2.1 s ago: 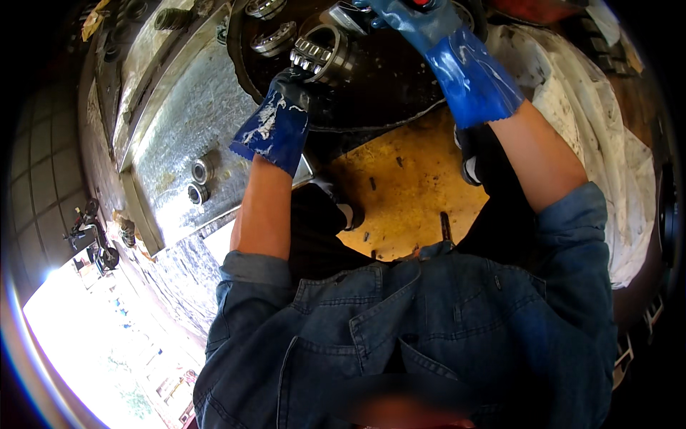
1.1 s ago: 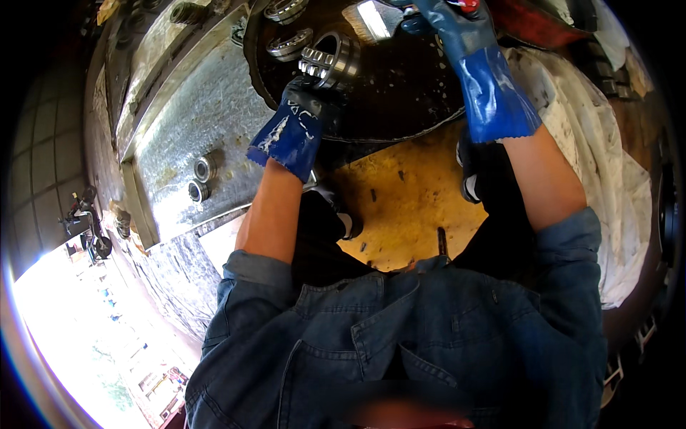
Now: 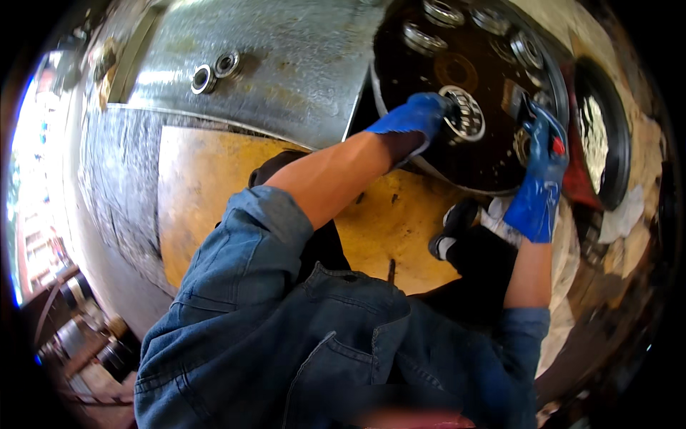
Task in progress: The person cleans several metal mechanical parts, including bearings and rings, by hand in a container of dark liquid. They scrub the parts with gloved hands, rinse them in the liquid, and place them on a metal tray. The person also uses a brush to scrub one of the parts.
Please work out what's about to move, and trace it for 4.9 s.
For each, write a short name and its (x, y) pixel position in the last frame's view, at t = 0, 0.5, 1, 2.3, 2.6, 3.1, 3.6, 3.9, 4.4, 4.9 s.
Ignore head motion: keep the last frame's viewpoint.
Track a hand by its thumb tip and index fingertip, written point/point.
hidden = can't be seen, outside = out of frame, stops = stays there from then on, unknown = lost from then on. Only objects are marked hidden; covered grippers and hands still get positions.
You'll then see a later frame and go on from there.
large steel roller bearing: (461, 114) (453, 109) (454, 92) (489, 128) (511, 122) (481, 109) (473, 125) (482, 109) (473, 112) (475, 110)
paintbrush with red-tipped handle: (530, 116) (369, 52) (337, 96) stops
left hand: (444, 114)/(451, 114) (473, 127)/(472, 113) (438, 90)/(427, 89) (478, 98)/(469, 97) (493, 96)/(494, 96) (465, 89)/(466, 88) (467, 85)/(459, 95) (486, 98)/(480, 74) (482, 120)/(466, 86) (475, 106)/(464, 92)
right hand: (518, 110)/(511, 103) (358, 31)/(347, 40) (305, 29)/(314, 26) (404, 122)/(387, 116) (440, 151)/(421, 144) (492, 124)/(483, 122) (498, 124)/(490, 131) (508, 109)/(498, 115) (497, 115)/(501, 124) (488, 108)/(492, 106)

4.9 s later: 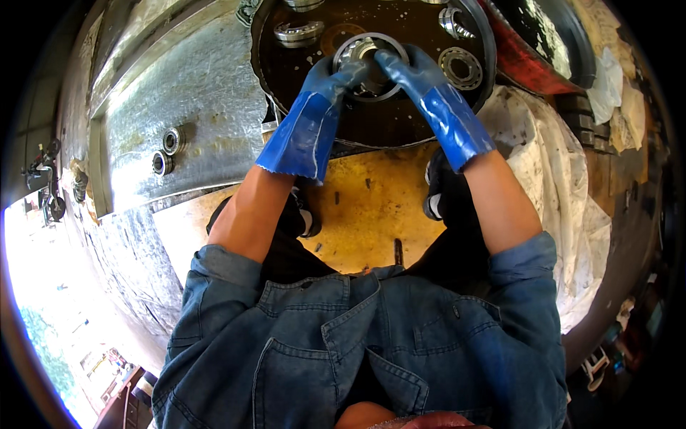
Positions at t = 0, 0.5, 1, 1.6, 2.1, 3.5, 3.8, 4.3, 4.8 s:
large steel roller bearing: (370, 66) (372, 67) (388, 69) (380, 79) (388, 78) (360, 62) (359, 62) (356, 80) (372, 72)
left hand: (361, 63)/(354, 56) (324, 33)/(351, 38) (346, 44)/(367, 47) (340, 45)/(362, 52) (336, 45)/(362, 56) (311, 63)/(328, 48) (332, 58)/(348, 45) (335, 76)/(343, 51) (347, 56)/(355, 64)
right hand: (378, 57)/(390, 51) (395, 52)/(387, 39) (406, 53)/(400, 40) (390, 59)/(391, 48) (399, 56)/(397, 48) (395, 71)/(397, 36) (416, 49)/(396, 39) (390, 62)/(387, 62) (389, 56)/(386, 46)

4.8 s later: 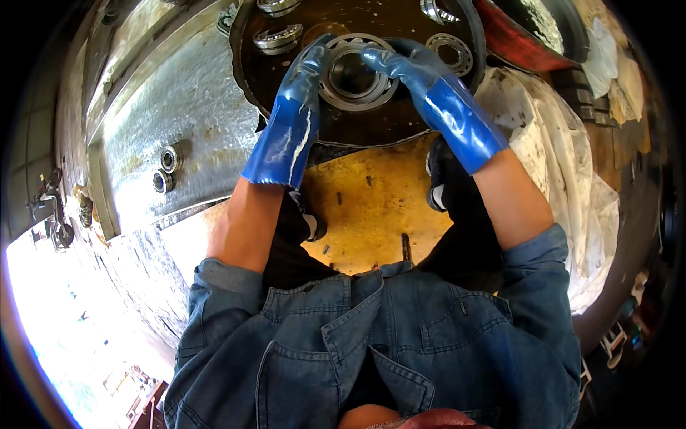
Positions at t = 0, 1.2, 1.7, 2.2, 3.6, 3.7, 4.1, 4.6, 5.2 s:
large steel roller bearing: (356, 72) (350, 68) (353, 65) (382, 65) (370, 78) (369, 82) (355, 72) (350, 71) (336, 74)
left hand: (327, 59)/(339, 65) (296, 55)/(337, 65) (321, 45)/(345, 42) (319, 66)/(333, 53) (356, 67)/(356, 56) (366, 68)/(363, 57) (341, 63)/(335, 49) (330, 66)/(351, 64) (347, 69)/(380, 77)
right hand: (369, 54)/(368, 43) (351, 66)/(359, 46) (379, 87)/(374, 33) (400, 43)/(394, 47) (379, 53)/(380, 39) (374, 64)/(374, 41) (363, 63)/(369, 62) (382, 38)/(365, 55) (373, 51)/(348, 20)

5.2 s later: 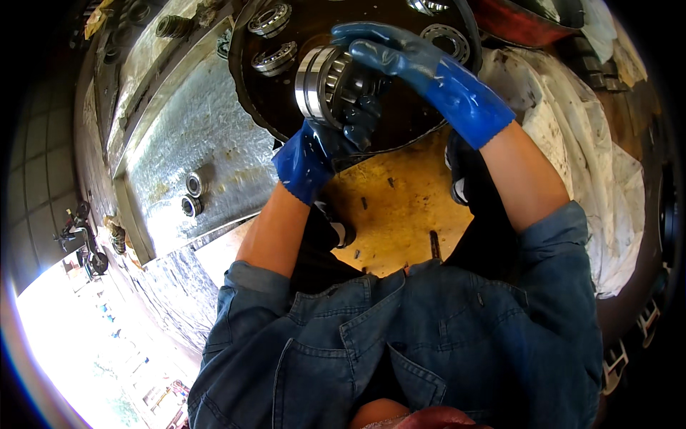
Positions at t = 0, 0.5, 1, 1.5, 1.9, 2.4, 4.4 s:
large steel roller bearing: (330, 87) (338, 92) (337, 96) (342, 93) (363, 75) (372, 68) (386, 65)
left hand: (341, 79)/(375, 82) (353, 89)/(383, 96) (341, 90)/(395, 97) (344, 91)/(390, 100) (332, 84)/(369, 90) (317, 73)/(340, 79) (306, 51)/(319, 43)
right hand: (358, 59)/(330, 31) (349, 62)/(330, 45) (394, 67)/(371, 53) (345, 48)/(327, 33) (345, 46)/(341, 43) (368, 40)/(370, 39) (370, 64)/(364, 41)

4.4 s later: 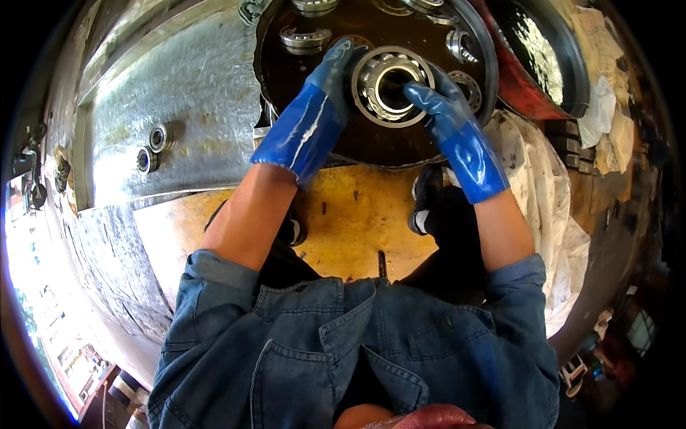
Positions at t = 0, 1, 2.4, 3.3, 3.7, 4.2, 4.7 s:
large steel roller bearing: (392, 86) (237, 68) (119, 120) stops
steel roller bearing: (353, 44) (353, 44) (353, 44) (352, 52) (349, 43) (355, 63) (376, 114)
left hand: (351, 47)/(359, 44) (189, 89)/(201, 84) (270, 23)/(257, 17) (363, 78)/(360, 51) (345, 76)/(351, 46) (322, 62)/(334, 59) (366, 102)/(376, 109)
right hand: (410, 87)/(408, 62) (416, 76)/(411, 63) (426, 86)/(425, 67) (449, 75)/(453, 64) (452, 74)/(456, 64) (421, 78)/(426, 69) (377, 124)/(371, 116)

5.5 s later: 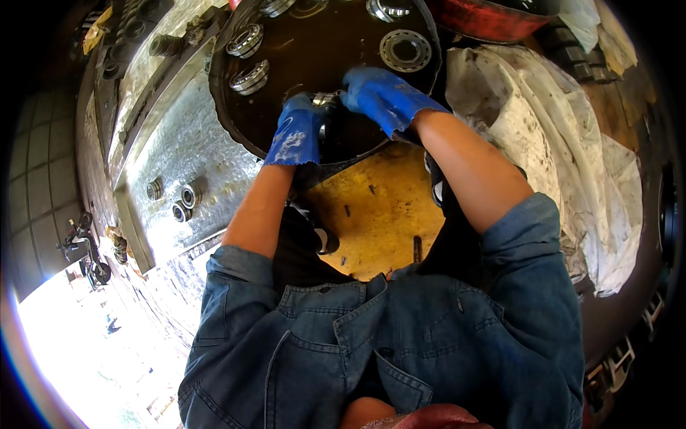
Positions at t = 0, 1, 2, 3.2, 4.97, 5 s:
steel roller bearing: (325, 109) (316, 106) (320, 86) (316, 109) (321, 103) (322, 102)
left hand: (332, 107)/(314, 103) (326, 110)/(320, 111) (270, 74)/(303, 68) (319, 155)/(311, 133) (288, 105)/(312, 88) (286, 105)/(310, 88)
right hand: (368, 107)/(360, 102) (351, 106)/(355, 88) (334, 75)/(331, 81) (333, 94)/(350, 96) (335, 116)/(351, 97) (337, 118)/(352, 98)

